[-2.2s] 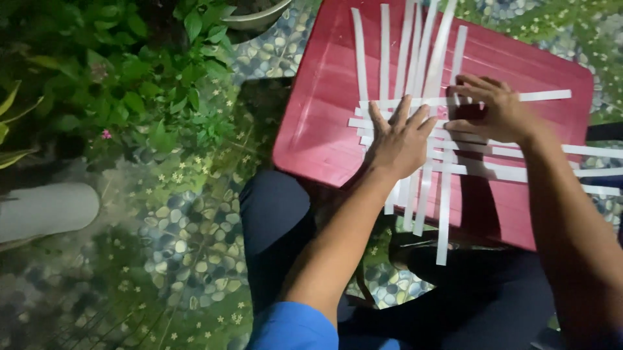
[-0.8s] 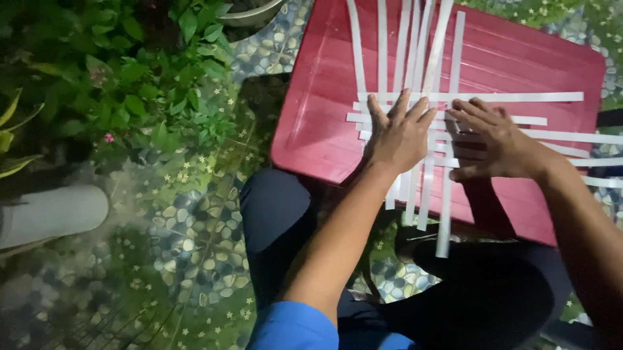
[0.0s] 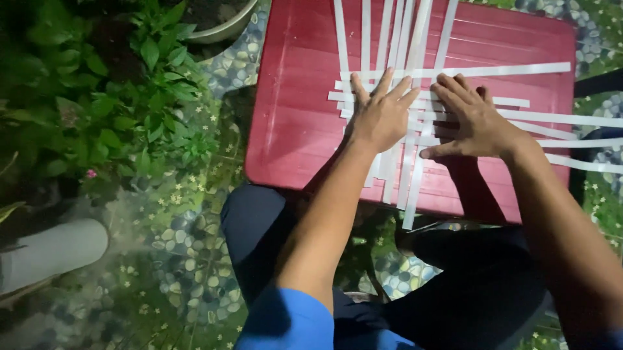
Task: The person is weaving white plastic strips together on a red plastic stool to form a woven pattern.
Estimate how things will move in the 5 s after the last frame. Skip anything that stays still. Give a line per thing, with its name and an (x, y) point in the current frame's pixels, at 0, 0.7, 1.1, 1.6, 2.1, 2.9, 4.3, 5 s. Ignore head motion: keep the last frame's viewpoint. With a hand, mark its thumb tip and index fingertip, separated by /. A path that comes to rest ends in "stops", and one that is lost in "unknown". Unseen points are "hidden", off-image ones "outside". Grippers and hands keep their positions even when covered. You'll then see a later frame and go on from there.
left hand: (401, 108)/(419, 89) (401, 109)/(418, 91) (401, 109)/(419, 90) (402, 108)/(418, 91) (401, 106)/(417, 68) (404, 102)/(391, 72) (402, 98)/(398, 89) (398, 99)/(397, 92)
right hand: (430, 156)/(432, 82) (422, 157)/(434, 76) (416, 160)/(434, 56) (419, 158)/(438, 58) (421, 158)/(437, 58) (422, 151)/(424, 80) (424, 152)/(426, 91) (425, 149)/(425, 94)

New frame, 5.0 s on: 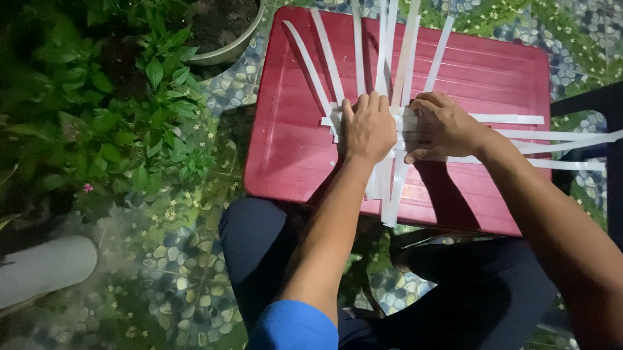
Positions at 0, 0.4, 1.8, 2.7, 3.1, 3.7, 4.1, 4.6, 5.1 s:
woven white plastic strips: (394, 126) (394, 128) (392, 129) (392, 129) (391, 130) (388, 129) (384, 126) (381, 135) (383, 129)
left hand: (386, 115)/(386, 109) (385, 117)/(385, 109) (390, 118)/(391, 97) (390, 122)/(405, 100) (387, 120)/(404, 89) (386, 119)/(395, 90) (387, 118)/(391, 97) (300, 101)/(287, 78) (309, 116)/(315, 93)
right hand: (413, 162)/(411, 111) (414, 160)/(411, 111) (415, 174)/(415, 103) (412, 173)/(411, 105) (410, 172)/(405, 103) (409, 171)/(401, 103) (407, 170)/(399, 98) (400, 135)/(389, 86) (333, 109)/(326, 90)

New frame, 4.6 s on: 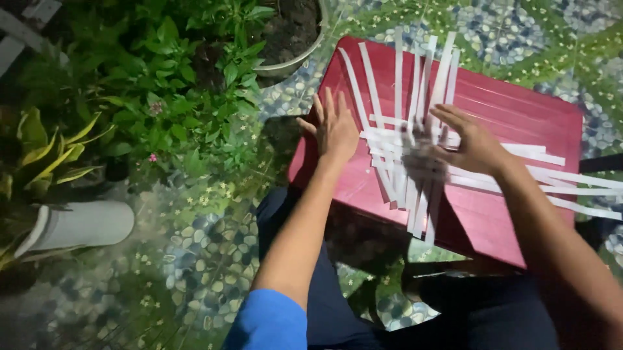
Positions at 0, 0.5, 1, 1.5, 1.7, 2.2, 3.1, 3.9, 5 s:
woven white plastic strips: (417, 154) (417, 151) (414, 152) (415, 151) (415, 152) (414, 150) (416, 143) (412, 175) (412, 175)
single white plastic strip: (364, 119) (364, 119) (364, 119) (364, 119) (364, 119) (368, 120) (374, 128) (381, 113) (368, 276)
left hand: (349, 114)/(342, 94) (354, 128)/(363, 110) (347, 134)/(361, 102) (349, 132)/(366, 111) (349, 133)/(366, 112) (355, 133)/(372, 101) (364, 131)/(376, 106) (353, 137)/(352, 113) (355, 135)/(358, 109)
right hand: (433, 156)/(430, 112) (374, 127)/(372, 110) (379, 125)/(378, 111) (393, 126)/(390, 112) (391, 125)/(391, 112) (387, 125)/(390, 115) (392, 125)/(386, 114) (356, 216)/(358, 182) outside

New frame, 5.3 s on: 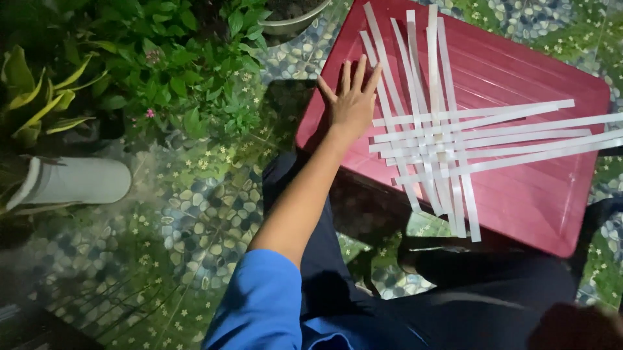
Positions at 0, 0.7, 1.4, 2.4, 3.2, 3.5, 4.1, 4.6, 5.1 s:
left hand: (361, 98)/(380, 60) (378, 144)/(383, 114) (373, 143)/(380, 113) (395, 155)/(389, 115) (406, 144)/(394, 114) (404, 143)/(394, 114) (403, 144)/(394, 113) (400, 144)/(392, 114) (397, 144)/(396, 114)

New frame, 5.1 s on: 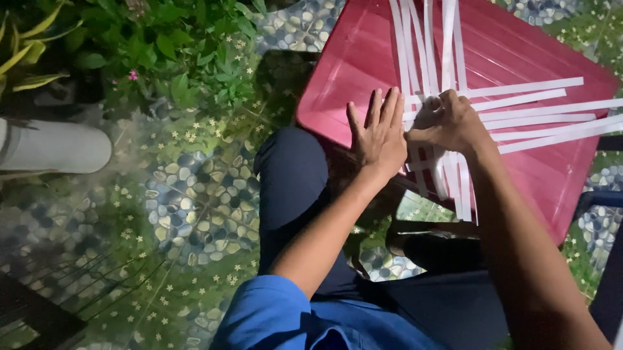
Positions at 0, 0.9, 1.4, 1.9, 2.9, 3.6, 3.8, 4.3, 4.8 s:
woven white plastic strips: (443, 119) (441, 117) (444, 118) (443, 116) (441, 120) (438, 125) (435, 122) (427, 116) (427, 116)
single white plastic strip: hidden hidden hidden hidden (556, 203) (541, 259) (507, 236) (507, 237) (512, 239)
left hand: (400, 124)/(402, 93) (397, 130)/(399, 93) (397, 127)/(399, 93) (399, 129)/(399, 95) (400, 135)/(404, 94) (404, 131)/(406, 94) (400, 129)/(407, 97) (419, 120)/(409, 90) (414, 115)/(412, 90)
right hand: (402, 141)/(432, 110) (403, 142)/(440, 108) (392, 140)/(428, 117) (397, 133)/(432, 109) (457, 138)/(470, 132) (452, 226)/(454, 211) (426, 192)/(442, 175) (418, 183)/(431, 170) (425, 181)/(432, 161)

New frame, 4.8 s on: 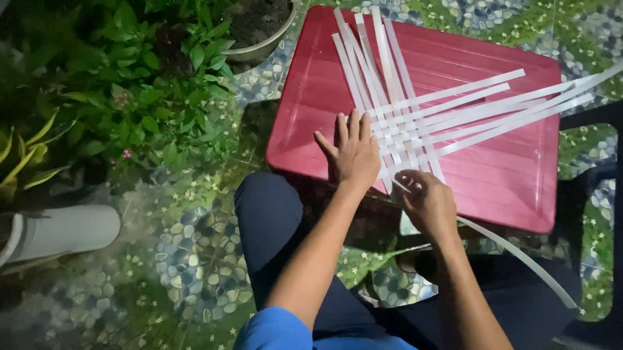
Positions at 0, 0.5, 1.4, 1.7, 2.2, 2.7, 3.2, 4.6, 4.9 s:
single white plastic strip: (492, 235) (500, 168) (479, 113) (476, 112) (467, 106) (479, 109) (471, 102) (462, 93) (487, 104)
left hand: (373, 137)/(366, 116) (370, 138)/(367, 115) (405, 234)/(406, 216) (397, 229)/(398, 223) (395, 224)/(398, 212) (394, 217)/(419, 192) (396, 223)/(417, 207) (396, 215)/(419, 192) (391, 219)/(419, 190)
right hand: (398, 195)/(400, 175) (423, 165)/(415, 140) (399, 165)/(392, 126) (396, 163)/(390, 132) (393, 154)/(385, 129) (417, 160)/(403, 132) (409, 158)/(391, 121) (415, 137)/(404, 116) (417, 150)/(417, 112)

